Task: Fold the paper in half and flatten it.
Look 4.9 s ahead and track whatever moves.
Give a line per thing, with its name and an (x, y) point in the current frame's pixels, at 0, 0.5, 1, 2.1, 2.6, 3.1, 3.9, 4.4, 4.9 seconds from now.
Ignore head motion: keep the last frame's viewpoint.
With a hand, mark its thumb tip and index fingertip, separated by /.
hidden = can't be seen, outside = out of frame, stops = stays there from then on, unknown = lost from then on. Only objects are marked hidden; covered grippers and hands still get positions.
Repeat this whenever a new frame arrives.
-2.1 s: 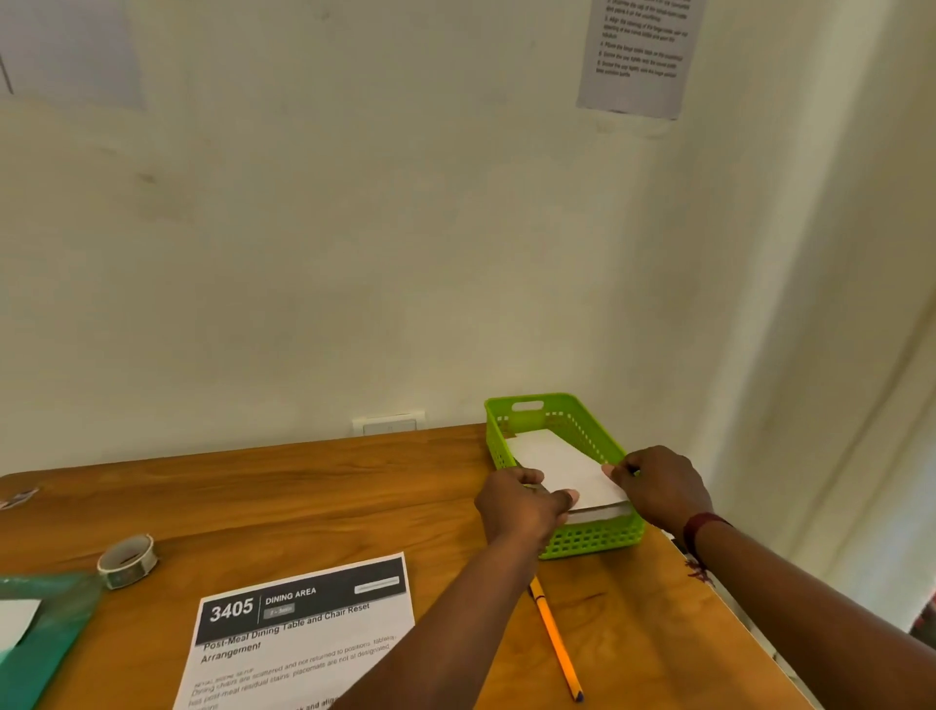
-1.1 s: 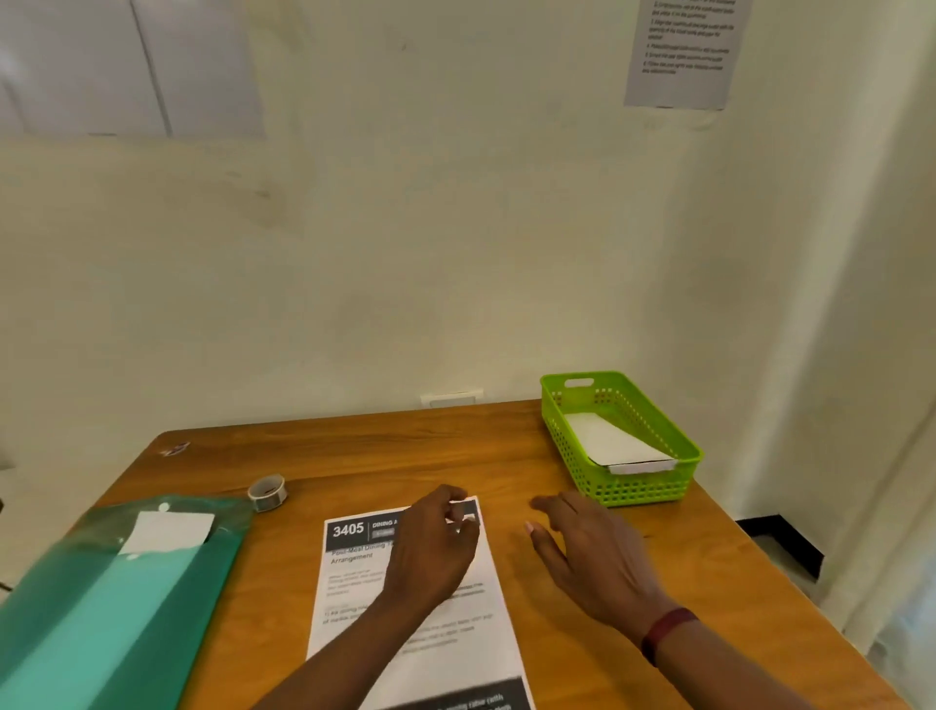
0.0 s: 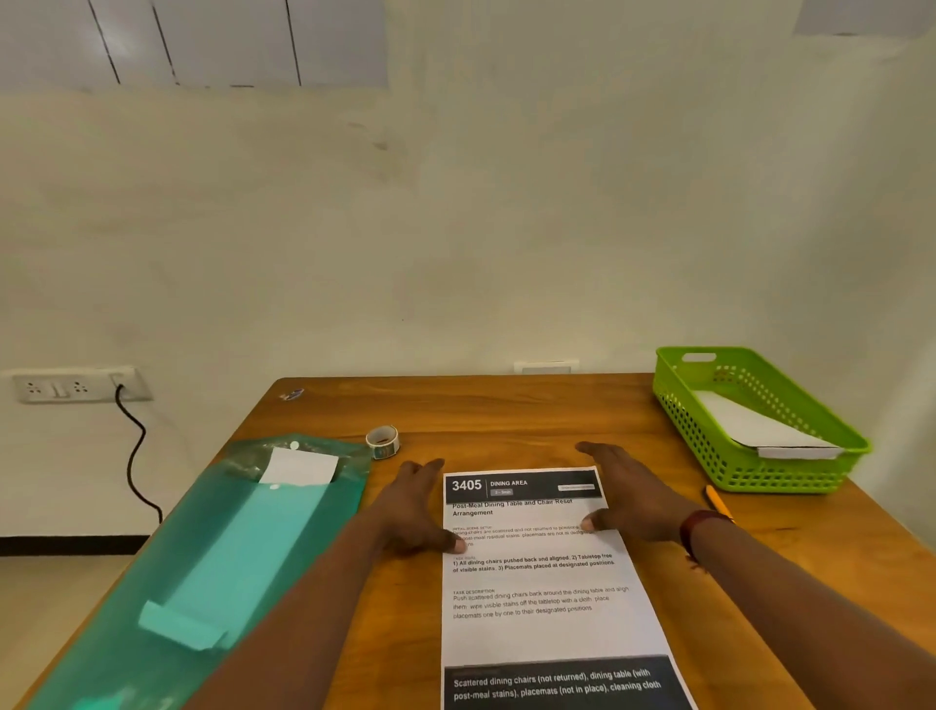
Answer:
printed paper sheet: (543, 584) (545, 586) (545, 582) (544, 606) (540, 616) (524, 628) (543, 617) stops
left hand: (464, 547)/(439, 457) (463, 555)/(456, 470) (466, 551)/(464, 465) (470, 543)/(483, 504) (490, 558)/(487, 508) (505, 561)/(492, 505) (496, 560)/(478, 497) (498, 568)/(485, 501) (502, 570)/(489, 499)
right hand: (582, 529)/(577, 445) (587, 533)/(568, 448) (587, 534)/(575, 457) (590, 549)/(564, 517) (553, 552)/(551, 505) (511, 572)/(509, 511) (552, 560)/(558, 500) (552, 565)/(544, 497) (551, 570)/(548, 487)

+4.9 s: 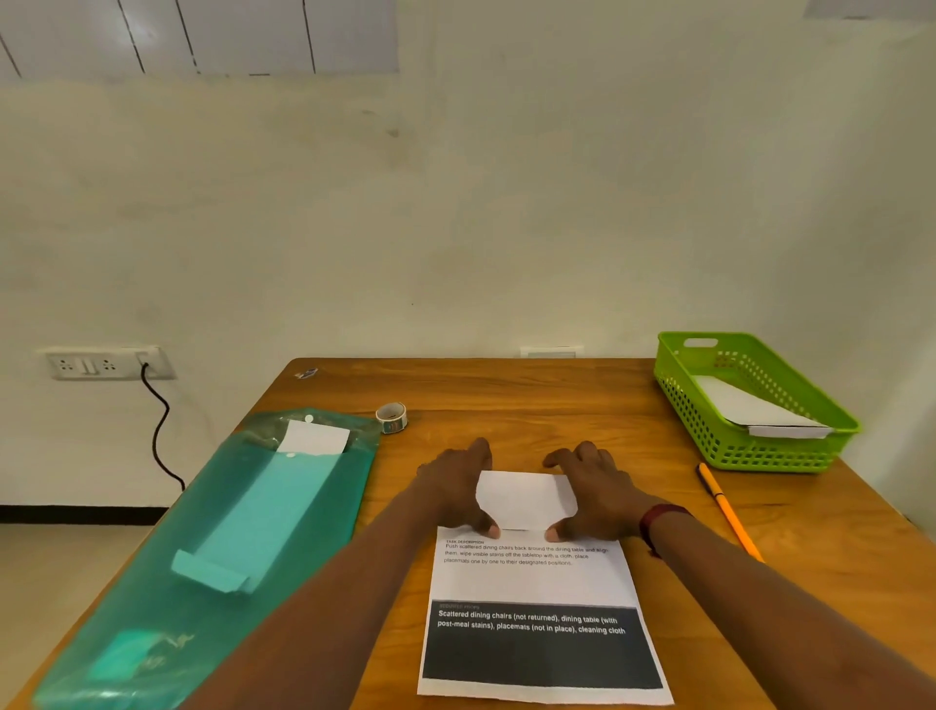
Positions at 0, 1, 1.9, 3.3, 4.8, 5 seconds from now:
printed paper sheet: (534, 578) (524, 555) (513, 546) (533, 554) (518, 525) (515, 524)
left hand: (500, 534)/(490, 470) (480, 527)/(485, 502) (507, 530)/(493, 481) (515, 546)/(499, 483) (472, 520)/(478, 511) (495, 549)/(489, 505)
right hand: (546, 536)/(546, 460) (561, 531)/(549, 486) (524, 541)/(521, 482) (551, 543)/(550, 482) (562, 506)/(544, 483) (551, 543)/(546, 492)

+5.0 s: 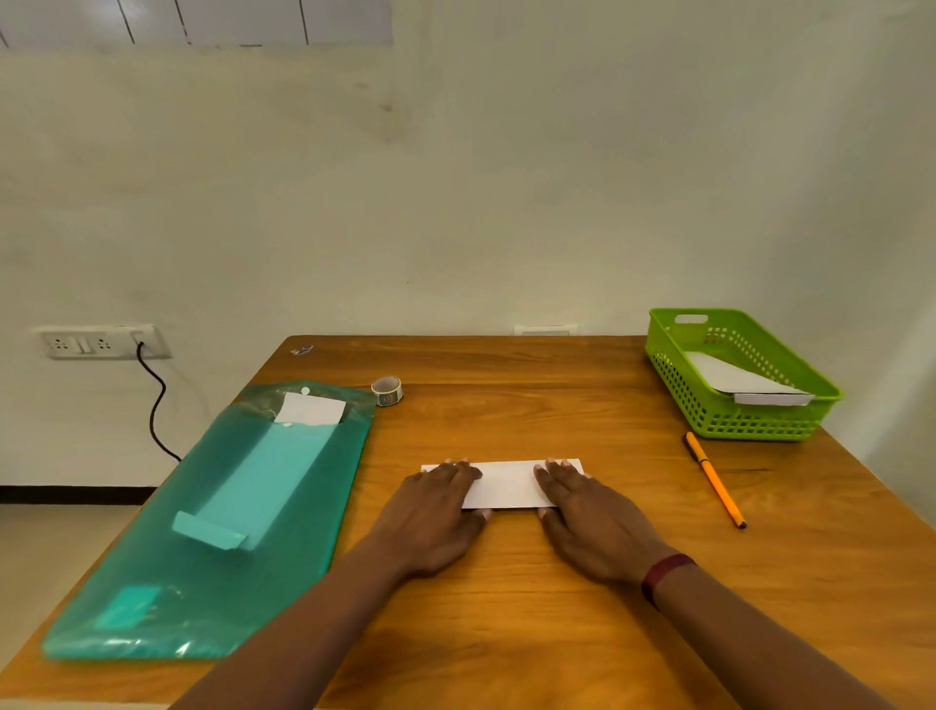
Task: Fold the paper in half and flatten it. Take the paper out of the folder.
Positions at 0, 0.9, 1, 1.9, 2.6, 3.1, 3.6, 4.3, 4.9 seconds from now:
white envelope with yellow-lined flap: (265, 464) (265, 464) (265, 464) (265, 464) (282, 481) (287, 428) (292, 345) (286, 329) (420, 403)
left hand: (487, 510)/(482, 470) (486, 505)/(463, 454) (485, 504)/(461, 455) (143, 478)/(148, 464) (156, 475)/(177, 476) (155, 476)/(175, 479) (161, 478)/(177, 490) (135, 480)/(140, 474) (276, 423)/(282, 428)
right hand: (541, 504)/(537, 458) (524, 513)/(551, 454) (524, 511)/(553, 452) (349, 431)/(348, 416) (308, 413)/(319, 394) (318, 353)/(319, 349) (331, 269)/(320, 263) (369, 295)/(370, 289) (481, 438)/(499, 434)

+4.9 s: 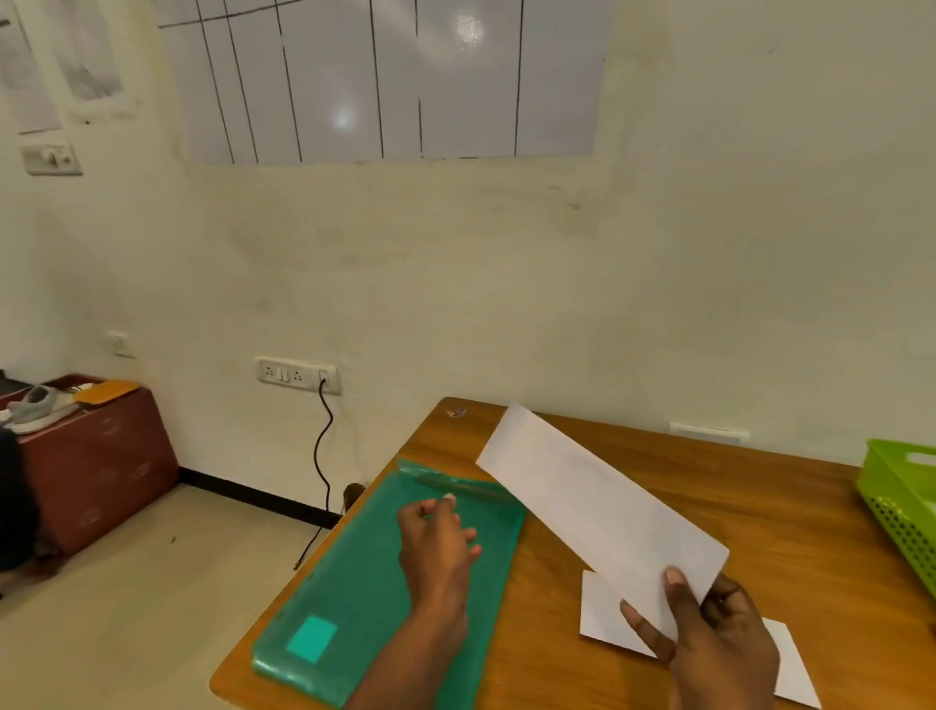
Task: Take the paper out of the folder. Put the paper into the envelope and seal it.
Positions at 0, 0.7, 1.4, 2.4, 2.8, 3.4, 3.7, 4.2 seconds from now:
white envelope with yellow-lined flap: (603, 512) (610, 540) (618, 600) (621, 595) (608, 596) (608, 598) (609, 614) (613, 602)
left hand: (458, 498)/(461, 503) (631, 487)/(618, 466) (646, 589)/(666, 561) (730, 698)/(732, 565) (718, 701)/(727, 587) outside/(712, 585) outside/(707, 571) (732, 698)/(728, 553)
right hand: (671, 570)/(688, 567) (665, 652)/(680, 613) (741, 630)/(758, 587) (748, 640)/(757, 604) (743, 652)/(754, 606) (727, 659)/(721, 634) (738, 644)/(730, 632) (749, 640)/(752, 630)

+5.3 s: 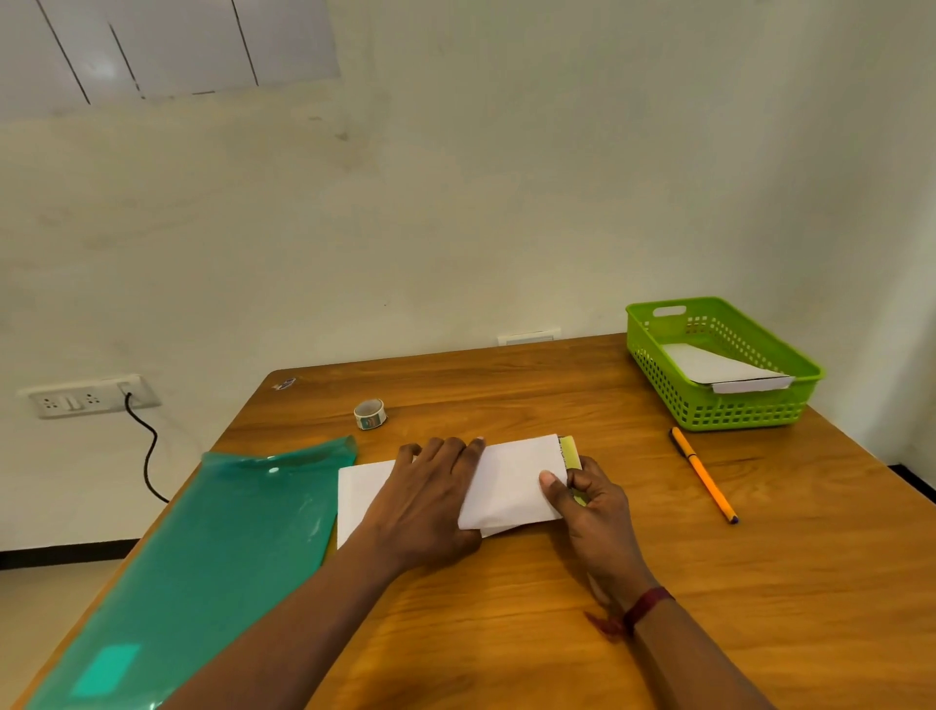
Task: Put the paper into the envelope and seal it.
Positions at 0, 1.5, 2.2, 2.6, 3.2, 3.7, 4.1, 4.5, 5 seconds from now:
printed paper sheet: (496, 530) (489, 511) (561, 459) (539, 482) (530, 493) (519, 449) (527, 454) (515, 470) (528, 465)
white envelope with yellow-lined flap: (456, 492) (370, 492) (364, 497) (365, 501) (377, 503) (362, 498) (366, 499) (375, 503) (406, 494)
left hand: (493, 527)/(486, 429) (347, 535)/(348, 456) (346, 539)/(344, 461) (349, 537)/(350, 460) (352, 530)/(360, 453) (349, 529)/(338, 457) (367, 529)/(344, 453) (393, 537)/(357, 454) (419, 530)/(389, 447)
right hand: (544, 473)/(533, 466) (489, 509)/(493, 468) (588, 440)/(590, 441) (558, 455)/(557, 451) (543, 468)/(535, 459) (600, 432)/(626, 412) (587, 448)/(603, 423) (551, 464)/(555, 432) (536, 468)/(546, 451)

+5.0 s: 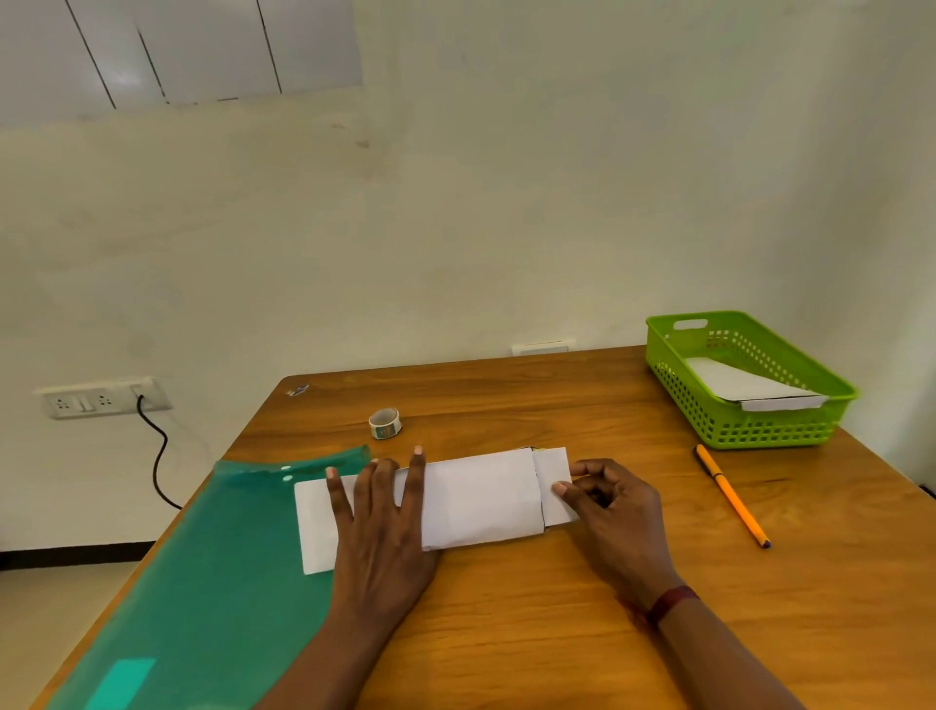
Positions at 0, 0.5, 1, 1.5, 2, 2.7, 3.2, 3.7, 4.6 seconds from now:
printed paper sheet: (553, 482) (576, 465) (567, 447) (568, 449) hidden hidden hidden hidden hidden
white envelope with yellow-lined flap: (424, 508) (451, 497) (450, 497) (451, 496) (453, 496) (477, 445) (502, 450) (509, 487) (541, 465)
left hand: (436, 546)/(408, 459) (477, 533)/(439, 447) (482, 535)/(434, 449) (484, 534)/(433, 448) (488, 533)/(435, 447) (521, 480)/(440, 405) (504, 381)/(480, 367) (503, 364)/(505, 351) (497, 344)/(504, 343)
right hand: (560, 484)/(570, 467) (600, 455)/(580, 448) (569, 472)/(577, 439) (562, 482)/(578, 438) (557, 488)/(563, 453) (570, 424)/(616, 361) (576, 363)/(564, 311) (560, 346)/(550, 334) (576, 351)/(586, 309)

